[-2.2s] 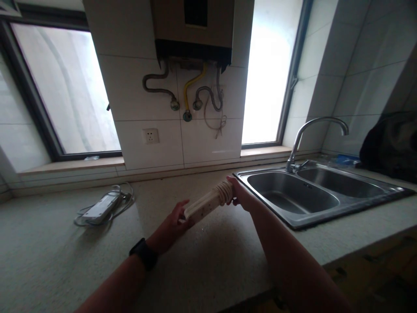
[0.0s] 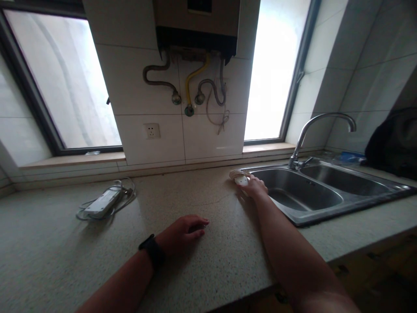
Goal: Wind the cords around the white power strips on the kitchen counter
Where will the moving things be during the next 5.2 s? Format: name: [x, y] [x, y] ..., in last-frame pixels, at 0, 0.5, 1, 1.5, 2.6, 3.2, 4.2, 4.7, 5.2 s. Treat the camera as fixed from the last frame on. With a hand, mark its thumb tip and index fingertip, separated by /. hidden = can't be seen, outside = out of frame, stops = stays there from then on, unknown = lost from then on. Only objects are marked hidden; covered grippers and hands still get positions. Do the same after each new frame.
white power strip with blue sockets: [104, 201] [104, 201] [104, 201] [98, 203] [170, 199] [170, 205] [175, 201] [159, 188] [151, 199]
left hand: [204, 233]/[211, 225] [203, 232]/[210, 226] [199, 230]/[207, 224] [131, 193]/[123, 181] [164, 210]/[162, 196] [162, 219]/[164, 202] [160, 214]/[165, 201] [153, 200]/[156, 193] [150, 204]/[145, 200]
right hand: [238, 185]/[248, 179] [242, 187]/[248, 184] [237, 182]/[247, 175] [202, 205]/[199, 199] [201, 200]/[203, 184] [203, 208]/[204, 202] [206, 184]/[204, 183] [213, 179]/[211, 182] [234, 169]/[230, 171]

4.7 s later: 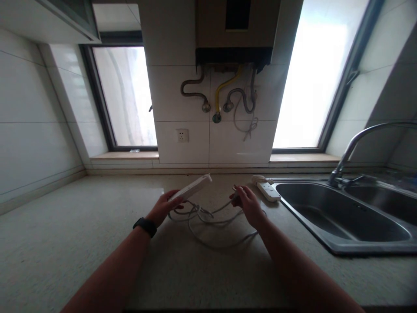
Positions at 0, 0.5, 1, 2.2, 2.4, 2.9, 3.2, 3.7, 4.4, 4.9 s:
white power strip with blue sockets: [190, 190] [181, 198] [180, 198] [176, 203] stops
left hand: [183, 198]/[185, 193] [179, 202]/[174, 197] [179, 208]/[171, 200] [203, 199]/[202, 197] [202, 198]/[202, 195] [205, 201]/[206, 195] [210, 203]/[213, 197] [207, 198]/[211, 196] [204, 197]/[208, 196] [182, 185]/[183, 184]
right hand: [238, 188]/[236, 190] [261, 181]/[257, 182] [260, 181]/[255, 180] [243, 185]/[241, 185] [240, 186]/[240, 190] [235, 187]/[238, 195] [223, 195]/[233, 199] [214, 207]/[224, 194] [228, 191]/[228, 194] [230, 205]/[228, 203]

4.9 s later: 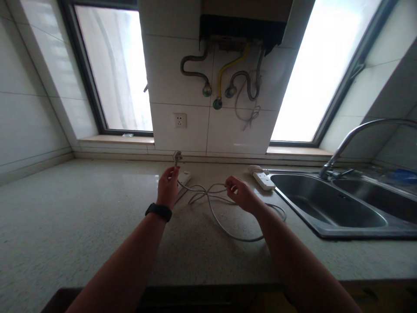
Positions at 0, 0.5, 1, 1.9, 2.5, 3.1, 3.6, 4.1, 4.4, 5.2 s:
left hand: [180, 169]/[181, 169] [190, 178]/[189, 183] [201, 192]/[199, 193] [198, 185]/[200, 184] [203, 195]/[203, 193] [195, 185]/[197, 172] [189, 175]/[187, 166] [202, 195]/[203, 183] [201, 207]/[196, 208] [169, 170]/[171, 172]
right hand: [228, 191]/[226, 189] [233, 177]/[235, 178] [245, 171]/[248, 171] [225, 182]/[221, 176] [205, 203]/[202, 195] [226, 180]/[225, 185] unknown

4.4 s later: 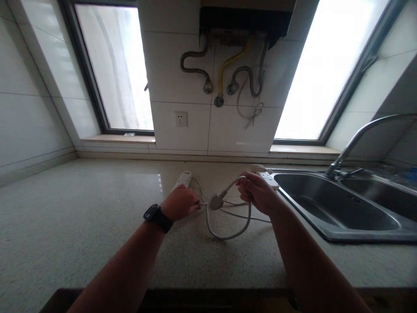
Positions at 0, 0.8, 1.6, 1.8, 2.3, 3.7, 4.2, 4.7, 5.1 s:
left hand: [201, 207]/[196, 208] [168, 169]/[170, 171] [170, 206]/[169, 212] [189, 222]/[185, 218] [195, 219]/[191, 212] [180, 171]/[178, 164] [156, 155]/[148, 166] [183, 209]/[167, 212] outside
right hand: [241, 179]/[239, 186] [239, 190]/[238, 190] [246, 177]/[245, 183] [243, 180]/[246, 177] [230, 238]/[220, 231] [284, 156]/[283, 156] [369, 50]/[355, 61] [325, 79]/[335, 88] [263, 93]/[261, 101]

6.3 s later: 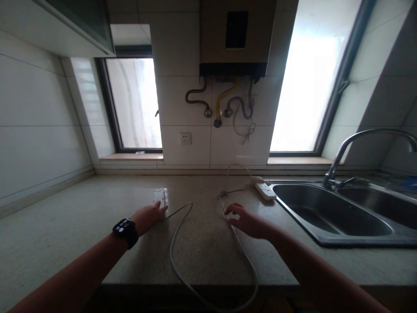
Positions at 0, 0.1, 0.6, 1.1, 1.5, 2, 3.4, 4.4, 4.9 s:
white power strip with blue sockets: [161, 203] [161, 203] [162, 205] [170, 199] [185, 205] [193, 220] [198, 189] [196, 204] [187, 199]
left hand: [157, 216]/[170, 208] [154, 217]/[168, 209] [156, 218]/[171, 208] [164, 178]/[172, 177] [185, 173]/[203, 181] [195, 191]/[210, 203] [203, 196]/[196, 184] [194, 189]/[189, 189] [180, 186]/[177, 189]
right hand: [231, 221]/[226, 216] [230, 245]/[222, 231] [239, 296]/[237, 291] [234, 207]/[231, 205] [212, 190]/[211, 188] [217, 194]/[215, 203] [216, 192]/[218, 197] [204, 203]/[202, 201] [200, 212]/[195, 198]

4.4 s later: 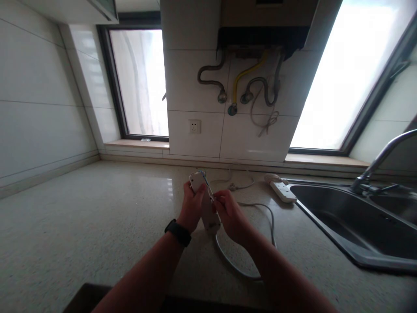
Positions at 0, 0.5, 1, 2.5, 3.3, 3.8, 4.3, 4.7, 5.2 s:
white power strip with blue sockets: [205, 203] [195, 196] [203, 196] [192, 190] [215, 211] [220, 215] [219, 220] [222, 223] [220, 225]
left hand: [204, 184]/[198, 184] [187, 179]/[183, 183] [194, 181]/[180, 173] [185, 175]/[192, 177] [223, 200]/[221, 195] [230, 207]/[226, 197] [230, 210]/[228, 200] [233, 213]/[232, 203] [227, 202]/[232, 201]
right hand: [215, 203]/[213, 200] [209, 213]/[205, 195] [215, 207]/[214, 191] [242, 185]/[244, 188] [233, 198]/[235, 200] [232, 196]/[239, 189] [235, 196]/[232, 182] [233, 194]/[230, 184] [232, 194]/[228, 185]

